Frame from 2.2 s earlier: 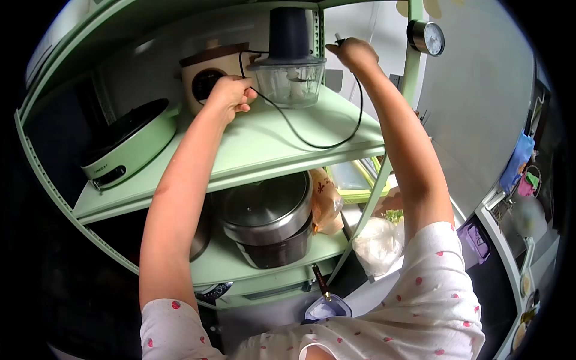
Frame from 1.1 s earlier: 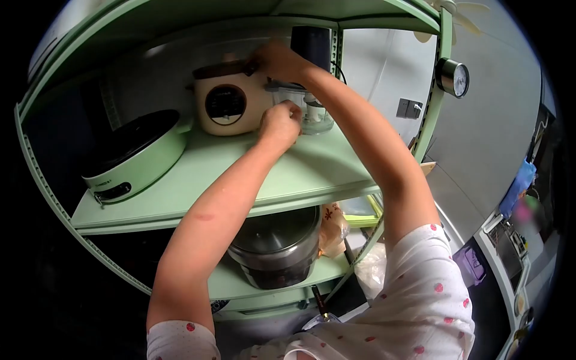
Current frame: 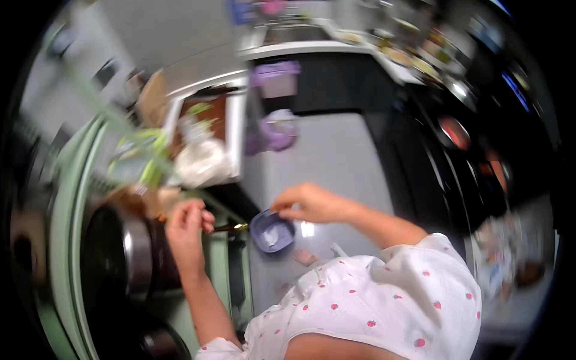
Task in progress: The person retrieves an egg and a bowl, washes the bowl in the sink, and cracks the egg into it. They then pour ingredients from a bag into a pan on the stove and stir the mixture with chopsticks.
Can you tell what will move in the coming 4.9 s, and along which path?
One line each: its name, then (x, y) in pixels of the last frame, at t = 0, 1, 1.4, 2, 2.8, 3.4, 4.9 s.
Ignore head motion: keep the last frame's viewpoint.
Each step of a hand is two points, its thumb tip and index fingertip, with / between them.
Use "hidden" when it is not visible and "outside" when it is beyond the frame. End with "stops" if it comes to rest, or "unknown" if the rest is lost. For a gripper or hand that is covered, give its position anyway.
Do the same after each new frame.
brown egg: hidden (487, 255) (487, 255) (487, 255) (492, 257) (471, 231) (365, 146)
steel bowl of tomato puree: (454, 133) (454, 133) (454, 133) (454, 133) (454, 133) (454, 133) (434, 116)
left hand: (195, 207)/(201, 204) (435, 179)/(431, 183) (464, 183)/(462, 187) (491, 247)/(491, 249) (500, 246)/(496, 254) (484, 218)/(480, 226) (363, 131)/(367, 135)
right hand: (284, 215)/(276, 209) (473, 198)/(470, 197) (470, 235)/(470, 235) (494, 263)/(496, 261) (499, 252)/(503, 252) (491, 233)/(491, 230) (439, 129)/(437, 131)

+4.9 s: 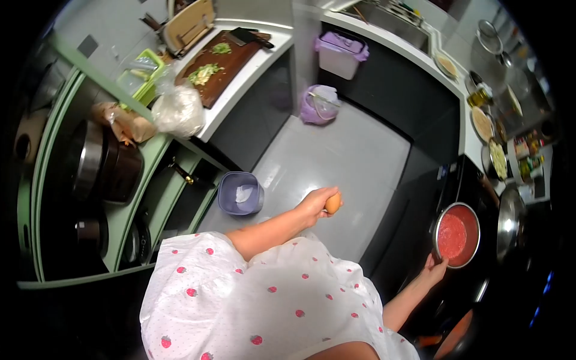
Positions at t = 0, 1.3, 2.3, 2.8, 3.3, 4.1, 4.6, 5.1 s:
brown egg: (333, 203) (157, 187) (20, 214) (34, 213) (237, 119) (396, 104) (403, 179) (389, 239)
steel bowl of tomato puree: (456, 235) (156, 126) (18, 182) (17, 174) hidden hidden hidden hidden
left hand: (336, 188)/(339, 195) (133, 172)/(140, 166) unknown
right hand: (445, 254)/(443, 252) (192, 108)/(191, 113) (15, 147)/(20, 145) (32, 155)/(34, 153) (243, 129)/(247, 111) (401, 103)/(405, 106) (406, 221)/(404, 221) (394, 277)/(392, 276)

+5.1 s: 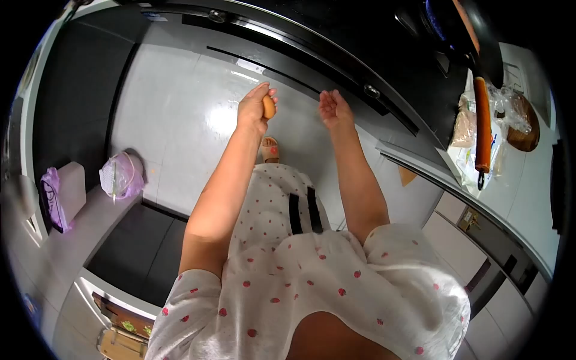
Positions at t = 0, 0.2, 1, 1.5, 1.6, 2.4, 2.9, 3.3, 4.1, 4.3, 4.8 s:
brown egg: (268, 107) (284, 91) (295, 75) (286, 96) (284, 100) (276, 121) (276, 123) (276, 125) (275, 128) (294, 115) (276, 112)
black dish drawer: (292, 65) (292, 65) (289, 57) (291, 75) (291, 81) (294, 104) stops
patterned glass cup with handle: hidden hidden hidden (348, 88) (348, 88) (345, 98) (343, 96) (356, 99) (405, 46) (400, 30) (377, 28)
left hand: (267, 85)/(269, 86) (282, 71)/(284, 73) (295, 56)/(293, 62) (284, 78)/(284, 82) (282, 82)/(284, 85) (275, 102)/(277, 105) (275, 104)/(273, 110) (275, 103)/(273, 110) (276, 105)/(276, 112) (299, 91)/(303, 94) (273, 89)/(280, 92)
right hand: (333, 91)/(330, 93) (339, 85)/(336, 86) (345, 83)/(338, 86) (336, 104)/(328, 104) (334, 108)/(327, 108) (355, 116)/(356, 113) (349, 113)/(350, 113) (363, 123)/(364, 121) (417, 97)/(408, 102) (417, 63)/(403, 66) (396, 42)/(385, 36)

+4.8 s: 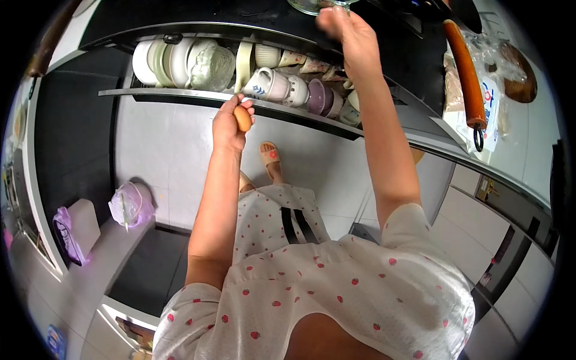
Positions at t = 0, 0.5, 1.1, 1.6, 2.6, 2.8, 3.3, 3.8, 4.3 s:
brown egg: (242, 118) (247, 126) (258, 134) (259, 131) (262, 147) (242, 156) (227, 156) (227, 157) (262, 141)
patterned glass cup with handle: (320, 4) outside stops
small purple bowl: (320, 96) (320, 96) (314, 96) (317, 92) (289, 116) (260, 125) (246, 125) (242, 125) (282, 107)
left hand: (234, 96)/(242, 97) (241, 106)/(246, 108) (254, 114)/(260, 114) (255, 111)/(261, 113) (269, 123)/(272, 113) (243, 132)/(247, 121) (229, 138)/(231, 125) (226, 136)/(230, 124) (259, 114)/(269, 113)
right hand: (334, 9)/(323, 8) (338, 106)/(340, 104) (322, 95)/(326, 92) (329, 88)/(332, 87) (316, 124)/(310, 116) (308, 118)/(295, 128) (285, 112)/(280, 113) (284, 111)/(275, 116) (304, 113)/(296, 109)

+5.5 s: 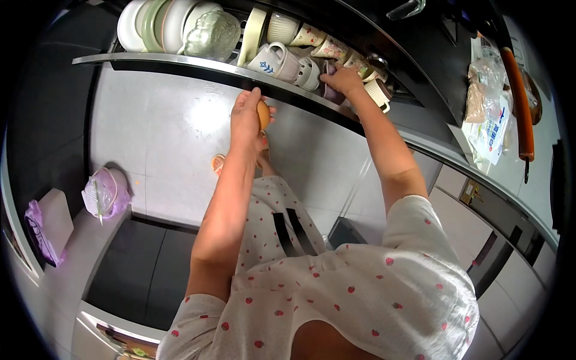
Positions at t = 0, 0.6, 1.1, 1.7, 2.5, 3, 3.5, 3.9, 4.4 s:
brown egg: (263, 114) (264, 119) (265, 122) (265, 123) (266, 125) (249, 129) (241, 154) (218, 171) (213, 169)
black dish drawer: (254, 78) (254, 78) (254, 78) (254, 78) (254, 78) (254, 78) (254, 78) (296, 103) (257, 49)
cream ribbed bowl: (283, 29) (282, 30) (282, 23) (282, 31) (289, 36) (301, 60) (284, 88) (249, 104) (241, 94)
left hand: (257, 89)/(259, 97) (257, 94)/(258, 104) (257, 96)/(259, 105) (259, 98)/(260, 104) (260, 98)/(262, 105) (246, 97)/(253, 105) (246, 120)/(244, 104) (215, 140)/(220, 130) (204, 137)/(211, 126)
right hand: (322, 77)/(338, 64) (281, 36)/(301, 29) (268, 25)/(296, 24) (290, 30)/(316, 34) (309, 44)/(305, 46) (336, 75)/(329, 72) (332, 104)/(323, 85) (317, 108)/(299, 114) (318, 82)/(306, 77)

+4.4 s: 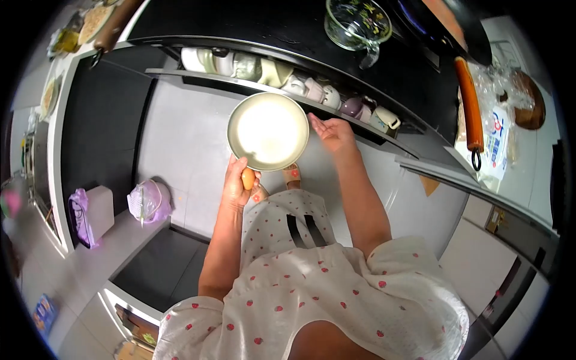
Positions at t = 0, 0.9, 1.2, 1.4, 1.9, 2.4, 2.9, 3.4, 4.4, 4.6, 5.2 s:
brown egg: (248, 178) (247, 173) (249, 162) (243, 167) (138, 216) (61, 227) (38, 202) (42, 195) (53, 184) (45, 179) hidden
black dish drawer: (286, 94) (281, 71) (286, 65) (284, 65) (284, 65) hidden hidden hidden hidden hidden hidden
cream ribbed bowl: (268, 131) (259, 120) (259, 111) (250, 115) (110, 176) (38, 206) (24, 186) (33, 183) (52, 179) (47, 185) (47, 185)
left hand: (243, 157)/(248, 151) (239, 150)/(242, 139) (241, 141)/(244, 131) (232, 144)/(236, 138) (118, 204)/(125, 187) (48, 222)/(54, 208) (31, 199)/(35, 193) (36, 194)/(40, 194) (49, 184)/(51, 181) (42, 180)/(44, 179) (33, 178)/(33, 175)
right hand: (324, 122)/(316, 118) (332, 97)/(324, 88) (329, 93)/(321, 86) (311, 87)/(298, 89) (139, 160)/(133, 138) (45, 189)/(46, 177) (27, 168)/(29, 165) (39, 170)/(41, 169) (60, 172)/(64, 170) (47, 169)/(48, 168) (27, 193)/(27, 195)

